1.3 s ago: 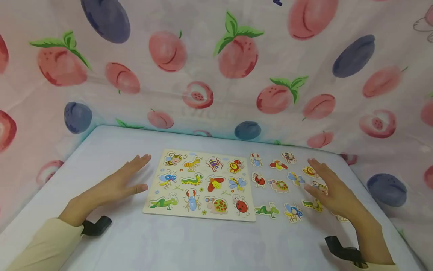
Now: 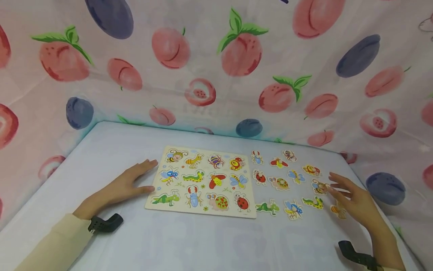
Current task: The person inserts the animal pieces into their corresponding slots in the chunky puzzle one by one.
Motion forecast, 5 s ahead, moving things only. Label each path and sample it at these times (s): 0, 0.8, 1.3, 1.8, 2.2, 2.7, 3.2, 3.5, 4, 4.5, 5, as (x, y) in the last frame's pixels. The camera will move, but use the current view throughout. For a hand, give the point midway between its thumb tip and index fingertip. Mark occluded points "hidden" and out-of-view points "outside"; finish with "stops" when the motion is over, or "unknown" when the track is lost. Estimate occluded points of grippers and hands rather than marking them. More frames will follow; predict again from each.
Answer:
bee puzzle piece with blue wings: (320, 187) (319, 186) (320, 187) (319, 187) (318, 187) (317, 180) (302, 166) (289, 161) (271, 157) (255, 152) (240, 151)
right hand: (328, 181) (320, 182) (320, 184) (319, 185) (320, 185) (317, 177) (303, 165) (291, 161) (271, 156) (256, 151) (242, 151)

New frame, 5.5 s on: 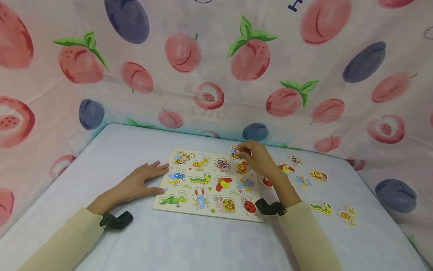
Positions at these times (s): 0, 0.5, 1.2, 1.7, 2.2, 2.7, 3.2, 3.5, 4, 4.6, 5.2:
bee puzzle piece with blue wings: (235, 153) (223, 154) (204, 157) (192, 157) (184, 159) (180, 158) stops
right hand: (237, 153) (224, 153) (205, 156) (192, 156) (185, 157) (182, 158) stops

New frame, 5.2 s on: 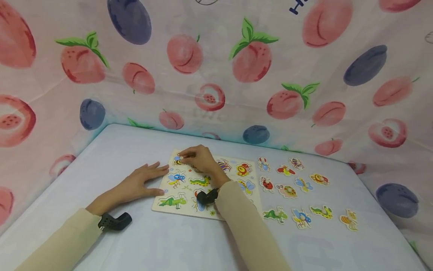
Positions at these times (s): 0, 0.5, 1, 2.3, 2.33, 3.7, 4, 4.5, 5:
right hand: (181, 157) (188, 155) (206, 153) (286, 183) (289, 184) (354, 212) (353, 213) (349, 215) (347, 215)

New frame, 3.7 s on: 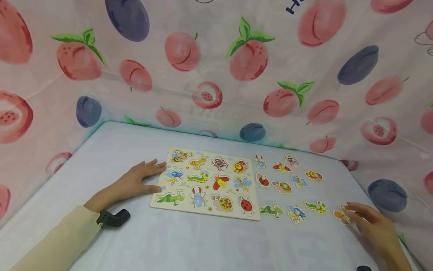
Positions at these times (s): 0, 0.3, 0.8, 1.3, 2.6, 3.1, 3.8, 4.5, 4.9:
orange ant puzzle piece: (342, 215) (342, 215) (342, 215) (341, 216) (341, 215) (342, 216) (338, 198) (310, 181) (299, 175)
right hand: (347, 207) (346, 209) (342, 211) (340, 211) (340, 209) (340, 209) (337, 193) (310, 177) (298, 171)

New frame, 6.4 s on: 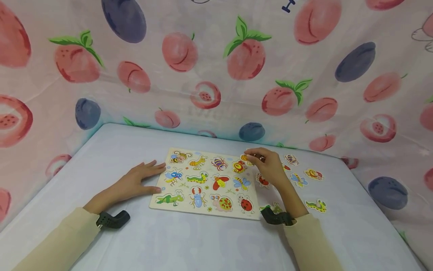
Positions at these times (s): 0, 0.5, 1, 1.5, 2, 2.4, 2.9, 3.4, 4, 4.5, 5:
orange ant puzzle piece: (247, 158) (227, 156) (215, 154) (203, 153) (198, 156) (196, 159) (195, 161) stops
right hand: (247, 155) (227, 153) (215, 151) (203, 150) (198, 153) (196, 156) (196, 158) stops

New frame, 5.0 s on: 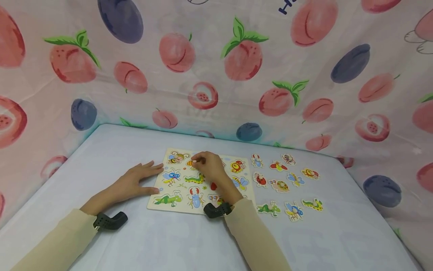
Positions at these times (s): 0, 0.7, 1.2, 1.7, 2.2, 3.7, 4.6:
right hand: (193, 161) (195, 164) (194, 162) (194, 162) (194, 161) (198, 155) (235, 153)

